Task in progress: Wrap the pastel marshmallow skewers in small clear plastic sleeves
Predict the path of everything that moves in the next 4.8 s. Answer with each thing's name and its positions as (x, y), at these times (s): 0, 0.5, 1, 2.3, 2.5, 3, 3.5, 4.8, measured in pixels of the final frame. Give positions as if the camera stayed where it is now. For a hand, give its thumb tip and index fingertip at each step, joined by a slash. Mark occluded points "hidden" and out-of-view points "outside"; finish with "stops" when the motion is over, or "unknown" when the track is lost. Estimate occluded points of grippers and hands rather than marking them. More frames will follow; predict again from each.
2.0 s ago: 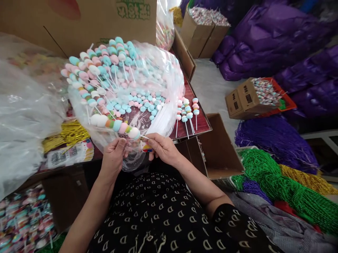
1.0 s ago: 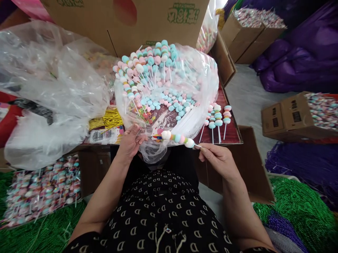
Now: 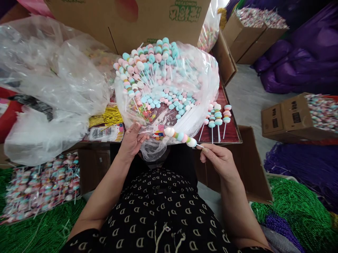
white-tipped pastel marshmallow skewer: (181, 136) (182, 136) (191, 128) (155, 120) (166, 114) (175, 134) (177, 138) (153, 123)
clear printed plastic sleeve: (151, 133) (151, 131) (156, 132) (163, 137) (161, 135) (150, 132) (157, 135) (155, 126)
left hand: (142, 119)/(139, 128) (142, 121)/(140, 128) (144, 123)/(143, 130) (162, 138)/(161, 140) (152, 131)/(150, 133) (142, 127)/(141, 130) (149, 130)/(147, 132) (161, 119)/(161, 112)
right hand: (202, 148)/(196, 148) (204, 149)/(198, 148) (211, 144)/(204, 144) (176, 137)/(171, 139) (185, 135)/(179, 137) (196, 146)/(189, 148) (200, 147)/(194, 146) (171, 143)/(165, 141)

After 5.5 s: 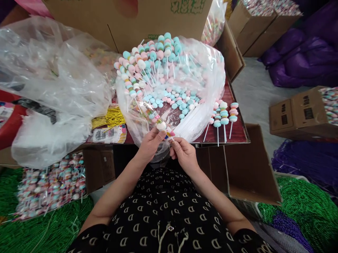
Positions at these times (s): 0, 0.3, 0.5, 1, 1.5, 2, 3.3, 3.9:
white-tipped pastel marshmallow skewer: (154, 118) (154, 117) (151, 118) (149, 119) (155, 121) (182, 131) (88, 129) (90, 129)
clear printed plastic sleeve: (156, 121) (156, 119) (154, 120) (150, 121) (155, 124) (181, 132) (89, 131) (91, 131)
left hand: (166, 130)/(168, 129) (170, 133)/(166, 140) (170, 134)/(167, 141) (166, 126)/(166, 117) (168, 134)/(168, 146) (175, 140)/(170, 139) (95, 133)/(104, 141) (98, 133)/(106, 141)
right hand: (173, 141)/(169, 143) (174, 141)/(172, 128) (171, 141)/(167, 128) (168, 144)/(162, 136) (176, 138)/(171, 132) (169, 135)/(171, 131) (124, 116)/(126, 117) (122, 117)/(124, 119)

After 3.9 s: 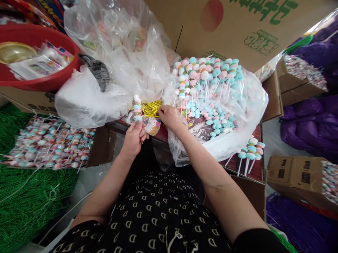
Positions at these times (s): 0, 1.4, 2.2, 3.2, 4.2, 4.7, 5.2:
white-tipped pastel marshmallow skewer: (137, 110) (176, 112) (190, 122) (189, 120) (187, 119) (186, 116) (190, 118)
clear printed plastic sleeve: (137, 112) (176, 114) (189, 123) (188, 121) (186, 120) (186, 117) (189, 119)
gold twist tie: (159, 109) (176, 127) (182, 136) (182, 132) (180, 132) (181, 128) (183, 131)
left hand: (143, 116)/(144, 127) (177, 125)/(172, 132) (181, 129)/(179, 143) (186, 130)/(177, 137) (184, 129)/(177, 136) (187, 127)/(179, 134) (186, 133)/(181, 135)
right hand: (161, 110)/(159, 112) (175, 128)/(176, 130) (185, 132)/(178, 126) (183, 134)/(179, 134) (181, 134)/(177, 131) (182, 132)/(177, 129) (187, 132)/(182, 133)

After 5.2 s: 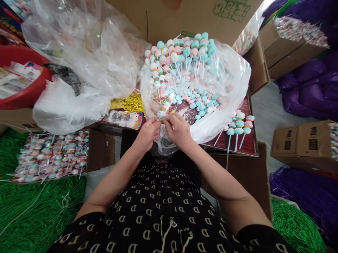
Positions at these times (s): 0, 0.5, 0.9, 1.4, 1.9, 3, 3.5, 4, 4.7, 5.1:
white-tipped pastel marshmallow skewer: (165, 105) (164, 107) (163, 107) (168, 104) (168, 105) (168, 107) (170, 108) (177, 103) (173, 118) (175, 121)
clear printed plastic sleeve: (165, 107) (164, 108) (163, 108) (167, 106) (167, 107) (168, 109) (170, 109) (177, 104) (173, 118) (175, 121)
gold twist tie: (161, 120) (162, 119) (161, 119) (163, 120) (164, 122) (166, 122) (166, 120) (169, 120) (183, 103) (185, 104)
left hand: (164, 121)/(160, 124) (164, 122)/(161, 124) (165, 120)/(158, 126) (165, 123)/(164, 125) (164, 121)/(164, 127) (167, 120)/(162, 125) (168, 119)/(165, 125) (169, 122)/(168, 125) (174, 134)/(191, 142) (176, 135)/(182, 134)
right hand: (165, 120)/(162, 122) (166, 121)/(161, 118) (164, 120)/(161, 122) (167, 121)/(165, 124) (168, 122)/(165, 125) (169, 124)/(164, 121) (168, 121)/(167, 123) (171, 120)/(173, 126) (186, 107)/(181, 110) (188, 111)/(185, 115)

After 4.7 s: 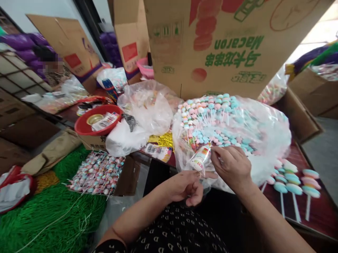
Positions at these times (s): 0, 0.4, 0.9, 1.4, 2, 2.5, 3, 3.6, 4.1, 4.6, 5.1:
white-tipped pastel marshmallow skewer: (201, 157) (203, 161) (200, 161) (222, 172) outside hidden hidden hidden hidden hidden hidden
clear printed plastic sleeve: (201, 157) (203, 161) (200, 161) (222, 172) outside hidden hidden hidden hidden hidden hidden
clear printed plastic sleeve: hidden hidden hidden hidden hidden (162, 151) (162, 152) (202, 161) (208, 169) (212, 170) (211, 172)
left hand: (202, 173)/(220, 185) (204, 175)/(211, 175) (198, 151)/(196, 134) (216, 177)/(222, 159) (231, 197)/(239, 187) (165, 150)/(163, 149) (162, 148)/(162, 150) (204, 161)/(200, 162) (208, 169)/(201, 169) (208, 167)/(201, 171) (209, 167)/(200, 175)
right hand: (213, 149)/(209, 151) (215, 153)/(213, 156) (204, 173)/(205, 176) (235, 177)/(230, 176) outside outside (268, 203)/(264, 198) (205, 163)/(202, 156) (219, 166)/(216, 168) (218, 170)/(215, 172) (220, 172)/(218, 173)

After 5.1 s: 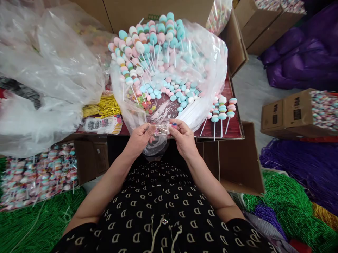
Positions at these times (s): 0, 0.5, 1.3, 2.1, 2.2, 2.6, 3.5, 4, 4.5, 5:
clear printed plastic sleeve: (162, 129) (163, 128) (175, 126) (160, 117) (159, 119) (161, 125) (164, 129) (163, 128) (165, 131) (167, 133)
blue-tipped pink marshmallow skewer: (231, 108) (231, 108) (231, 108) (238, 104) (223, 116) (190, 126) (192, 134) (190, 133) (187, 134) (184, 137)
left hand: (157, 125)/(153, 136) (157, 123)/(152, 134) (166, 121)/(161, 130) (150, 112)/(146, 127) (151, 114)/(148, 126) (152, 118)/(153, 124) (157, 123)/(155, 128) (151, 123)/(151, 127) (152, 126)/(152, 129) (156, 128)/(155, 132)
right hand: (168, 126)/(169, 127) (170, 128)/(171, 126) (209, 120)/(201, 118) (244, 125)/(239, 126) (235, 130)/(232, 130) (212, 134)/(209, 137) (212, 137)/(211, 138) (216, 136)/(212, 139) (216, 137)/(210, 140) (209, 140)/(206, 145)

